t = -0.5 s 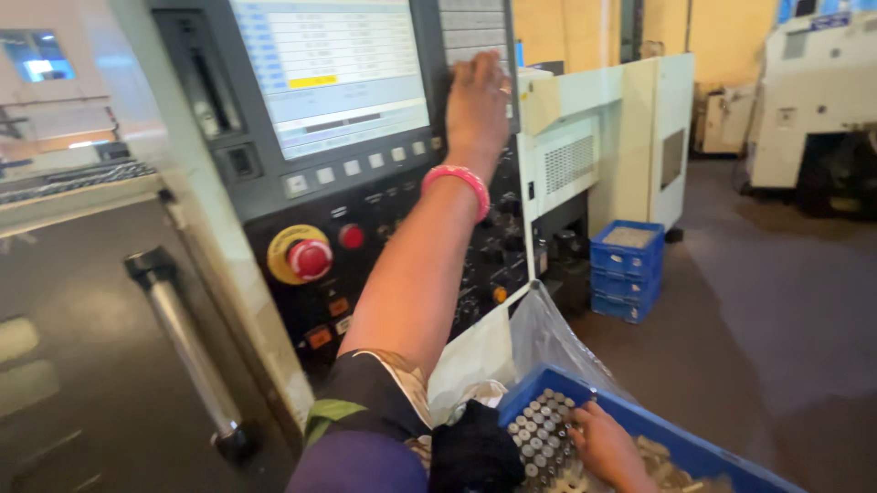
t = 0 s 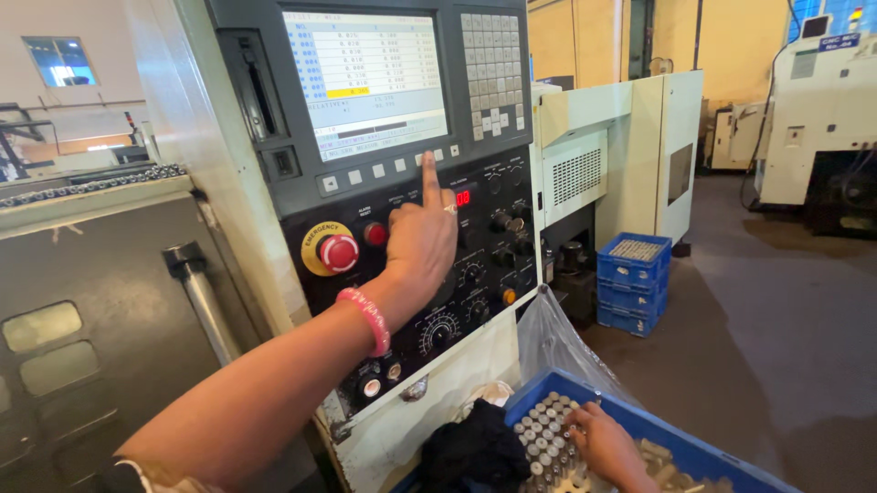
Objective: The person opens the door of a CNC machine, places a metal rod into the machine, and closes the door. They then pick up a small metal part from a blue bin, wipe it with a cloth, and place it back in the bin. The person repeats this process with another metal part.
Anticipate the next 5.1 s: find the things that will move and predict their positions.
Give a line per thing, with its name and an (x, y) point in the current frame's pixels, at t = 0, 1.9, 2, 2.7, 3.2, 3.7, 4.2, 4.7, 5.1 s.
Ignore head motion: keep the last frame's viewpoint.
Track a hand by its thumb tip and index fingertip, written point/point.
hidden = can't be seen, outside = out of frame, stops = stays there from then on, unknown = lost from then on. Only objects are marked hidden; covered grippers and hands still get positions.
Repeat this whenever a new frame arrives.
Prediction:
right hand: (569, 429)/(566, 419) (556, 431)/(553, 416) (542, 440)/(541, 425) outside outside outside outside outside outside

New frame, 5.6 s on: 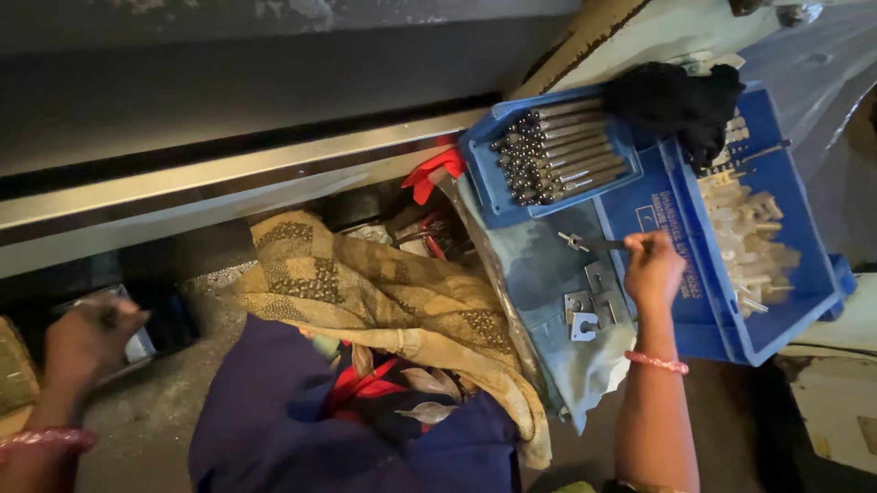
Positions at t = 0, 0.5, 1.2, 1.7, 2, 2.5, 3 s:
metal rod: (612, 245) (604, 221) (599, 215) (572, 269) (554, 274) stops
yellow patterned cloth: (391, 304) (391, 304) (391, 304) (391, 304) (387, 305) (370, 313) (372, 349)
left hand: (148, 316)/(132, 317) (100, 359)/(83, 359) (150, 311)/(142, 298) (215, 312)/(220, 299) (231, 326)/(236, 291) (143, 288)/(152, 281) (158, 421)/(162, 409)
right hand: (630, 239)/(636, 242) (606, 223)/(613, 223) (600, 227)/(609, 227) (569, 283)/(575, 268) (529, 381)/(531, 358) (574, 439)/(573, 426) outside/(533, 488)

